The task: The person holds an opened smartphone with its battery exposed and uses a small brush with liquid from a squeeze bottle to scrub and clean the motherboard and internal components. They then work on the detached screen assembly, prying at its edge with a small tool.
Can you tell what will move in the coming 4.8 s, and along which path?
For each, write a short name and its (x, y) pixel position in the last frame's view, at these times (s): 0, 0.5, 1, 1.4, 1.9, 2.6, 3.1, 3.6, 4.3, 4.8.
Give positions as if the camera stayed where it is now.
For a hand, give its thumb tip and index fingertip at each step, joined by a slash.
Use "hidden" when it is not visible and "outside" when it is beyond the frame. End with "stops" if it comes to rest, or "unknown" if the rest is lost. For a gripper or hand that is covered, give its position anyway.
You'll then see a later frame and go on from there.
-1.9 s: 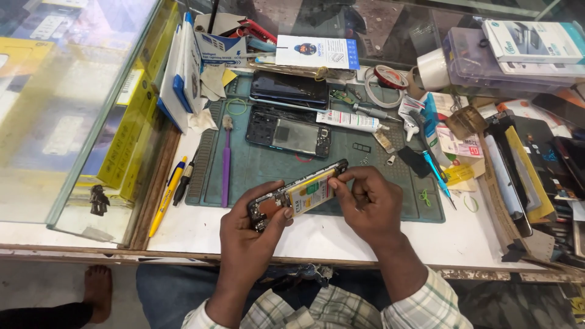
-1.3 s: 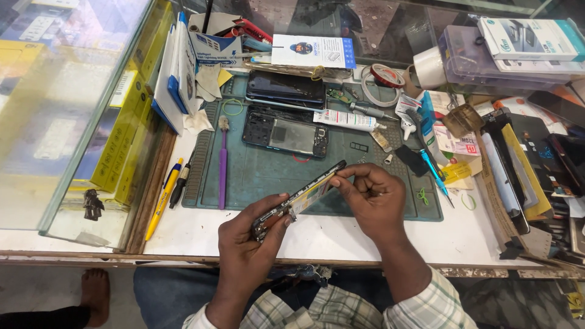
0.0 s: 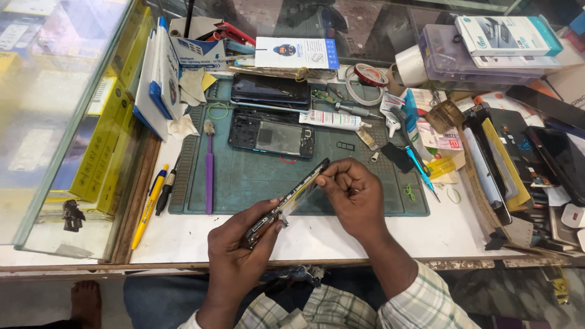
opened smartphone with yellow battery: (287, 203) (416, 203) (431, 210) (441, 210) (448, 200) (442, 201) (462, 206) (493, 207) stops
clear spray bottle with white nozzle: hidden hidden hidden hidden hidden hidden hidden hidden (375, 253) (415, 222)
metal tweezers: hidden hidden hidden hidden hidden (535, 198) (548, 202) (562, 204) (533, 201) (533, 201)
left hand: (279, 225)/(274, 199) (410, 217)/(406, 200) (430, 224)/(427, 209) (438, 224)/(432, 205) (434, 209)/(418, 190) (429, 208)/(405, 183) (456, 215)/(420, 193) (468, 221)/(431, 191) (391, 283)/(391, 219) (418, 234)/(438, 227)
right hand: (319, 179)/(324, 176) (431, 191)/(437, 181) (441, 199)/(446, 190) (453, 202)/(462, 190) (481, 190)/(490, 175) (534, 201)/(533, 189) (533, 209)/(536, 202) (532, 210)/(536, 203) (522, 207)/(525, 202) (523, 238)/(537, 217)

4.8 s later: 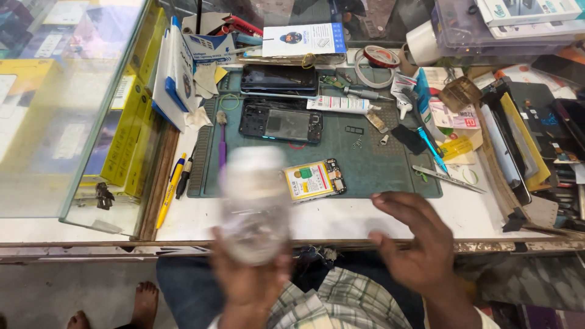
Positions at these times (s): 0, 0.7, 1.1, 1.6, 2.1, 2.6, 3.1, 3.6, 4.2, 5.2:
opened smartphone with yellow battery: (306, 181) (306, 181) (288, 178) (264, 178) (257, 193) (264, 210) (280, 231) (289, 235) (284, 237) (282, 235)
clear spray bottle with white nozzle: (255, 208) (446, 201) (452, 173) (408, 140) (399, 141) stops
left hand: (216, 224)/(275, 216) (287, 211)/(255, 165) (279, 208)/(248, 168) (269, 211)/(233, 172) (267, 226)/(234, 168) (282, 228)/(285, 206) (294, 240)/(293, 214) (299, 242)/(300, 220) (299, 244)/(294, 229) (297, 250)/(290, 234)
right hand: (371, 236)/(388, 201) (406, 218)/(503, 166) (413, 185)/(501, 134) (376, 156)/(435, 96) (298, 223)/(305, 164) (283, 251)/(300, 194) (305, 227)/(312, 197) (312, 223)/(317, 208) (300, 230)/(302, 219) (294, 232)/(300, 223)

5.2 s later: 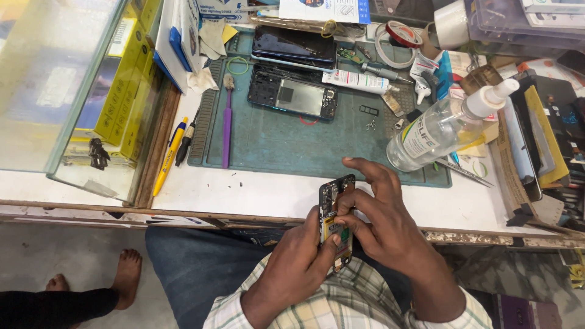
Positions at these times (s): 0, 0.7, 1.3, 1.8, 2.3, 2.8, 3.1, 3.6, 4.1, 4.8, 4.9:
opened smartphone with yellow battery: (336, 224) (331, 231) (332, 230) (332, 233) (332, 233) (334, 238) (331, 235) (324, 232) (321, 230) (303, 217) (298, 214)
left hand: (337, 239)/(326, 220) (330, 231)/(336, 209) (325, 221)/(333, 210) (320, 225)/(330, 210) (324, 228)/(328, 209) (328, 232)/(330, 217) (325, 228)/(324, 212) (316, 221)/(322, 209) (312, 219)/(320, 208) (293, 217)/(294, 199) (287, 213)/(290, 196)
right hand: (339, 220)/(346, 211) (339, 229)/(331, 218) (349, 218)/(354, 199) (352, 220)/(356, 210) (349, 221)/(355, 208) (351, 224)/(356, 211) (346, 221)/(355, 207) (344, 227)/(346, 215) (345, 230)/(339, 213) (431, 145)/(575, 64) (429, 148)/(571, 63)

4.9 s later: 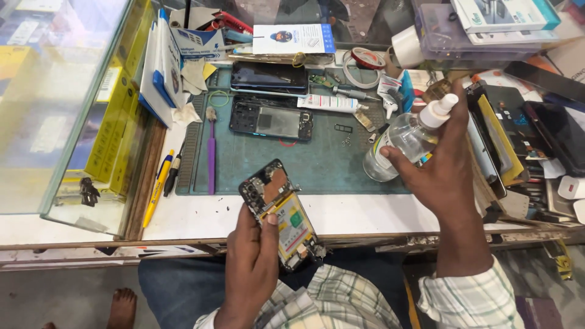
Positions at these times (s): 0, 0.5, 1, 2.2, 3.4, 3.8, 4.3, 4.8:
opened smartphone with yellow battery: (281, 215) (264, 204) (267, 205) (267, 201) (291, 201) stops
clear spray bottle with white nozzle: (407, 141) (413, 173) (414, 155) (414, 206) (327, 241) (327, 244) (338, 233) (343, 228)
left hand: (271, 215)/(274, 202) (257, 207)/(255, 186) (259, 205)/(261, 189) (260, 203)/(258, 185) (294, 221)/(281, 198) (295, 227)/(282, 199) stops
right hand: (382, 153)/(462, 83) (407, 192)/(499, 107) (405, 170)/(449, 108) (444, 210)/(480, 111) (304, 255)/(326, 196) (305, 252)/(325, 199) (318, 241)/(340, 189) (321, 233)/(347, 183)

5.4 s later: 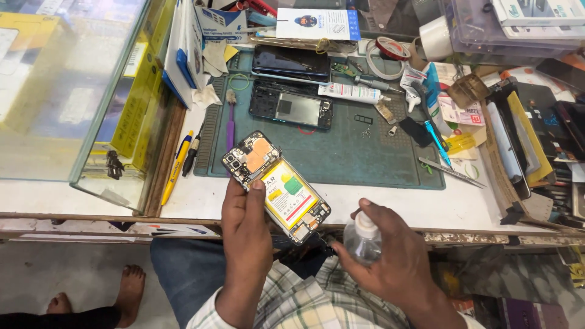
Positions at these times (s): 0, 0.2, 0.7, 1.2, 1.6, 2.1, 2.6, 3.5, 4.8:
opened smartphone with yellow battery: (277, 188) (282, 190) (284, 191) (280, 214) (294, 233) (274, 214) (283, 205) (264, 199) (252, 239)
clear spray bottle with white nozzle: (363, 239) (355, 238) (353, 238) (510, 159) (441, 30) (408, 20) (404, 46) (497, 185) (490, 184)
left hand: (256, 181)/(264, 165) (262, 183)/(269, 167) (264, 186)/(271, 172) (261, 206)/(269, 190) (275, 222)/(284, 205) (254, 203)/(264, 185) (266, 194)/(274, 178) (249, 187)/(255, 171) (220, 225)/(264, 205)
right hand: (336, 246)/(368, 201) (332, 245)/(360, 204) (329, 246)/(358, 195) (483, 144)/outside (427, 19)/outside (378, 6)/outside (394, 42)/outside (492, 193)/(514, 148) (228, 152)/(222, 133)

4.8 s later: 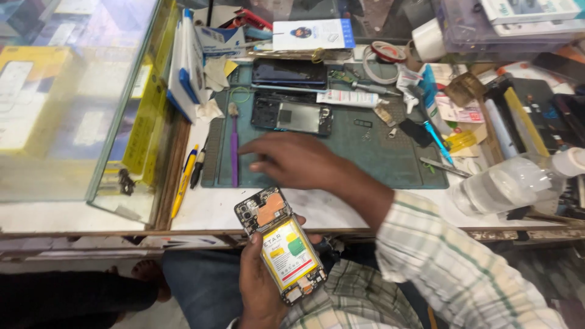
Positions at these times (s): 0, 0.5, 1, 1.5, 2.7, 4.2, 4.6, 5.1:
opened smartphone with yellow battery: (281, 245) (275, 246) (296, 239) (306, 244) (308, 237) (314, 233) (288, 215) (290, 219)
purple toothbrush: (234, 146) (237, 130) (336, 191) (336, 216) (354, 196) (349, 200) (368, 228) (357, 241)
left hand: (252, 233)/(289, 214) (246, 234)/(282, 216) (255, 221)/(303, 207) (262, 226)/(317, 218) (265, 218)/(319, 211) (270, 216)/(321, 206) (242, 204)/(294, 187) (251, 207)/(299, 191)
right hand: (255, 168)/(248, 151) (257, 154)/(247, 122) (346, 200)/(342, 187) (349, 215)/(344, 206) (362, 196)/(360, 191) (365, 198)/(362, 192) (380, 225)/(374, 215) (370, 240)/(365, 230)

